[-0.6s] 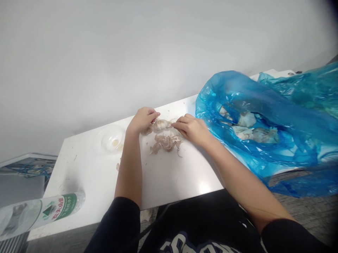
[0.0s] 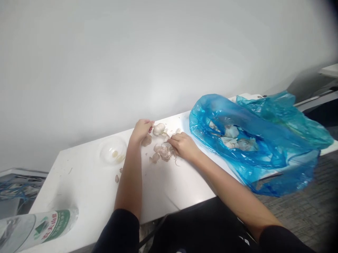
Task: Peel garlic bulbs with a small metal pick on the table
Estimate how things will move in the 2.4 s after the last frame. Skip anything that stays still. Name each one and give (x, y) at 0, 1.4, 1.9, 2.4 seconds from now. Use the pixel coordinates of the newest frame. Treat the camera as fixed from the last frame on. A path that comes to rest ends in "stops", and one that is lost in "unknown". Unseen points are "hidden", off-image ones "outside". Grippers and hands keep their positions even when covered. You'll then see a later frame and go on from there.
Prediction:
small metal pick: hidden (196, 159) (196, 159) (193, 150)

